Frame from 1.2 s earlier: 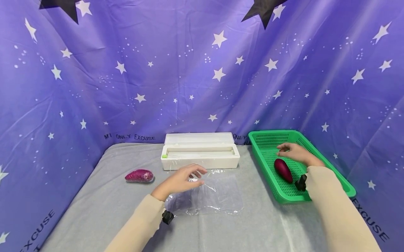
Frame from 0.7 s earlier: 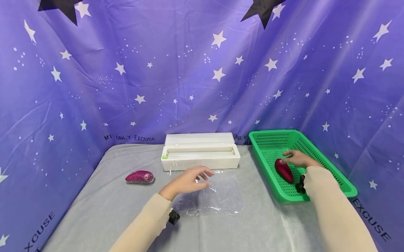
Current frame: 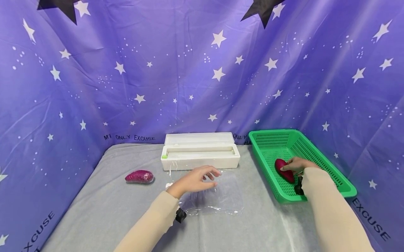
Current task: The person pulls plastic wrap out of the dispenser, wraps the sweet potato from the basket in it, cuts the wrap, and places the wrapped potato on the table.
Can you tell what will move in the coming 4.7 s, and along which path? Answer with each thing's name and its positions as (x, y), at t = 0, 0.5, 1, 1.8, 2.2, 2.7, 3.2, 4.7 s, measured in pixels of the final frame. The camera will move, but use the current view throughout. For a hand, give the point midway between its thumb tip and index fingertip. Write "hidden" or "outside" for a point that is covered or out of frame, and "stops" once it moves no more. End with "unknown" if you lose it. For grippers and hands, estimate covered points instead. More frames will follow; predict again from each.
purple sweet potato: (284, 170) (286, 168) (285, 163) (271, 155) (258, 158) (242, 163) (236, 163) (215, 175)
left hand: (222, 180) (223, 178) (223, 177) (231, 170) (235, 165) (237, 160) (234, 161) (211, 174)
right hand: (290, 167) (291, 164) (288, 160) (273, 154) (261, 159) (247, 165) (243, 166) (229, 178)

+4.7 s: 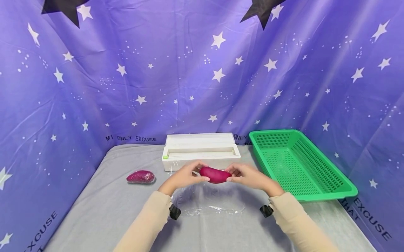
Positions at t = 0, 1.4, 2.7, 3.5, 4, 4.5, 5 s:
purple sweet potato: (215, 175) (206, 201) (207, 201) (207, 201) (207, 199) (208, 199) (207, 196)
clear plastic wrap sheet: (207, 194) (207, 194) (205, 187) (205, 187) (206, 186) stops
left hand: (211, 174) (202, 202) (193, 219) (192, 210) (194, 201) (195, 197) (195, 192)
right hand: (229, 178) (219, 203) (227, 215) (228, 211) (227, 205) (225, 201) (224, 195)

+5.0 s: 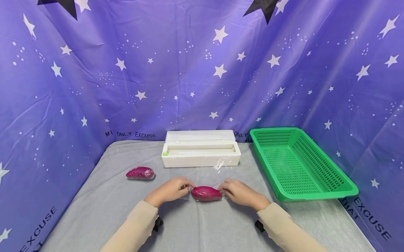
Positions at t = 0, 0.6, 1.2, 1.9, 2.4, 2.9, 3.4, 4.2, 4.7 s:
purple sweet potato: (207, 193) (207, 189) (207, 188) (207, 185) (206, 181) (205, 178) (205, 176) (207, 173) (206, 172)
clear plastic wrap sheet: (206, 181) (206, 179) (205, 178) (206, 176) (205, 175) (205, 173) (205, 172) stops
left hand: (195, 189) (194, 184) (206, 191) (206, 186) (205, 182) (205, 180) (204, 176) (203, 174) (207, 175)
right hand: (224, 193) (223, 191) (223, 191) (225, 182) (212, 184) (212, 182) (213, 179) (213, 176) (213, 174)

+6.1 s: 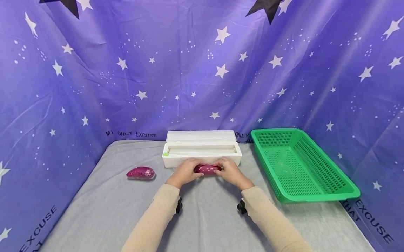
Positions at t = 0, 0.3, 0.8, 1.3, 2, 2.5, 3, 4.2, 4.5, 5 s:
left hand: (207, 169) (207, 168) (206, 170) (206, 170) (206, 169) (196, 159) (177, 153) (171, 155) stops
right hand: (216, 169) (216, 169) (220, 162) (235, 148) (240, 150) stops

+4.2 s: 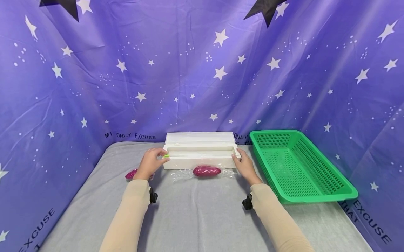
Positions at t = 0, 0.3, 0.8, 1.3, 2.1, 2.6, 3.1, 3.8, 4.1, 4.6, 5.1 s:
green slide cutter tab: (166, 156) (167, 156) (170, 156) (171, 156) (173, 156) (173, 156) (176, 156) (180, 156) stops
left hand: (170, 157) (170, 157) (171, 158) (172, 158) (174, 158) (174, 158) (176, 158) (178, 158) (179, 158) (185, 158) (185, 158)

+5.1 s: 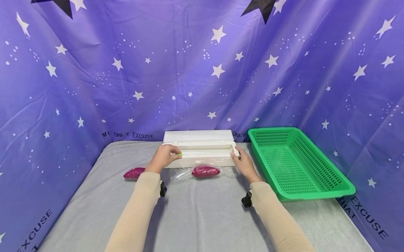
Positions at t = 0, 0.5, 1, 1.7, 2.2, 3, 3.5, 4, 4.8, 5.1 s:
green slide cutter tab: (180, 155) (182, 155) (185, 154) (188, 154) (190, 154) (197, 154) (204, 153) (211, 153) (221, 153) (224, 153)
left hand: (183, 157) (185, 157) (186, 156) (189, 155) (192, 154) (199, 154) (206, 154) (214, 154) (224, 154) (227, 153)

